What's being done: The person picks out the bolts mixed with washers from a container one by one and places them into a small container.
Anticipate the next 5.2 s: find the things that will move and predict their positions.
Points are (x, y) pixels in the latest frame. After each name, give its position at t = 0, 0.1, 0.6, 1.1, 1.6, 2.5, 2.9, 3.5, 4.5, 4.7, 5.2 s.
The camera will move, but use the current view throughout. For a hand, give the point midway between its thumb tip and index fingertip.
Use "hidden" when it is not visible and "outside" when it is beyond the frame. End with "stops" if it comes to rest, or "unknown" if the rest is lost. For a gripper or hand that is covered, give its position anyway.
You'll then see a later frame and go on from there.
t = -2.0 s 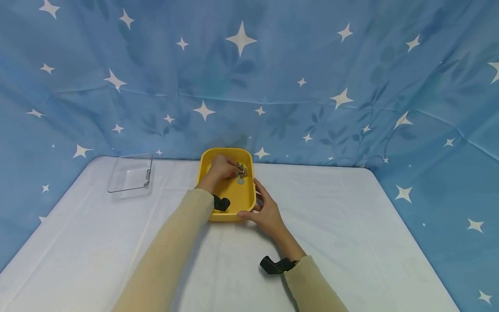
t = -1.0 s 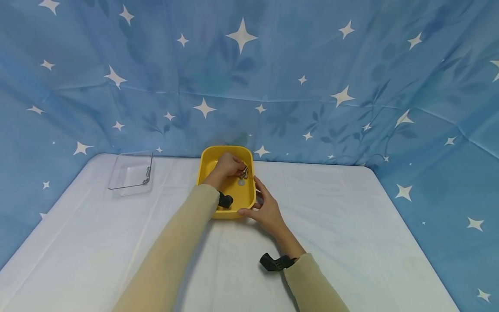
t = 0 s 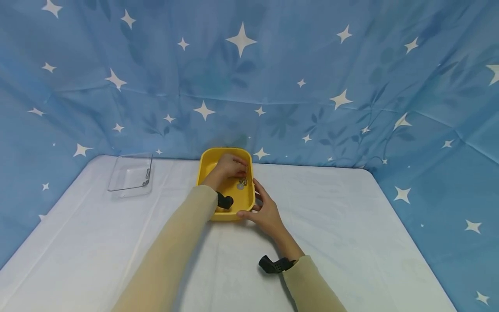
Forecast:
small silver bolt: (242, 169) (242, 169) (239, 165) (228, 166) (200, 164) (155, 166) (148, 169) (143, 175) (145, 178) (144, 178) hidden
left hand: (251, 168) (251, 167) (243, 164) (231, 160) (206, 158) (161, 159) (154, 161) (146, 172) (147, 177) (146, 177) (145, 173)

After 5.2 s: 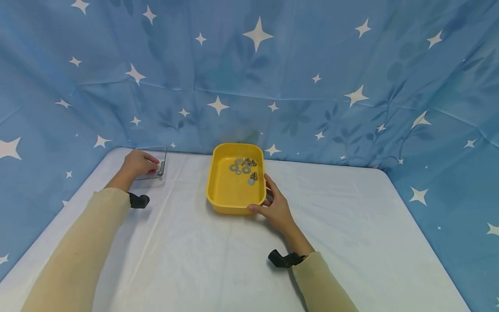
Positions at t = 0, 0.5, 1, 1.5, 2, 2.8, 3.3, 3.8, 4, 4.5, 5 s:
left hand: (160, 166) (174, 151) (208, 152) (232, 155) (248, 161) (257, 170) (259, 170) (258, 170) (259, 171) stops

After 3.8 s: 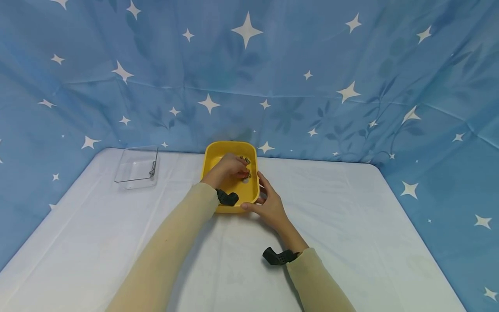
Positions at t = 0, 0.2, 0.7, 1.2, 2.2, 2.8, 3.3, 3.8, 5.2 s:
small silver bolt: hidden hidden hidden (251, 175) (247, 167) (232, 164) (212, 157) (180, 154) (150, 165)
left hand: (252, 168) (252, 170) (253, 171) (255, 171) (251, 167) (236, 162) (216, 156) (185, 151) (154, 163)

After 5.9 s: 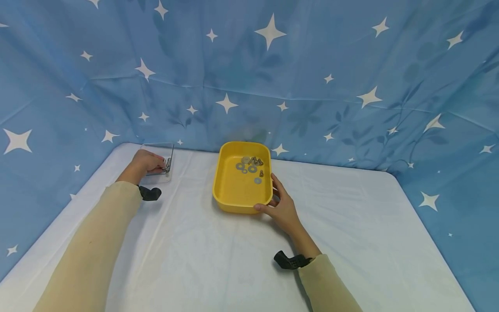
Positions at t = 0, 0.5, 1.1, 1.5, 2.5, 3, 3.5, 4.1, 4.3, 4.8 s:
left hand: (167, 164) (166, 164) (169, 150) (199, 143) (250, 157) (261, 165) (263, 169) (266, 170) stops

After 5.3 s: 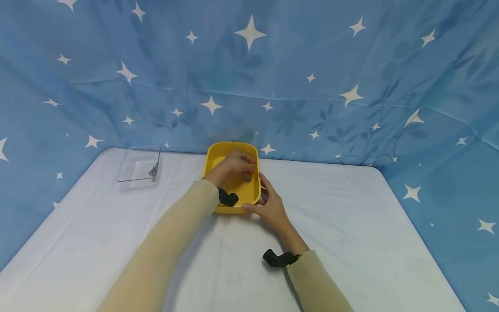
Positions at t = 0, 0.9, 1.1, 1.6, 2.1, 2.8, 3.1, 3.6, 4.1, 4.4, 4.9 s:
small silver bolt: (253, 167) (235, 158) (222, 156) (177, 149) (152, 157) (153, 165) (153, 166) (151, 167) hidden hidden hidden
left hand: (259, 167) (238, 157) (225, 154) (181, 145) (154, 151) (155, 162) (155, 163) (153, 162) (153, 162) (152, 156) (171, 136)

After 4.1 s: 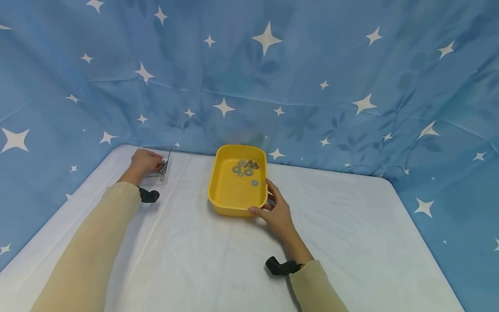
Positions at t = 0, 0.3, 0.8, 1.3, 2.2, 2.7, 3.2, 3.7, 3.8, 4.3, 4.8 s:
left hand: (164, 161) (163, 155) (183, 136) (220, 140) (250, 155) (251, 161) (254, 165) (256, 163) (255, 163) (256, 164) (262, 165)

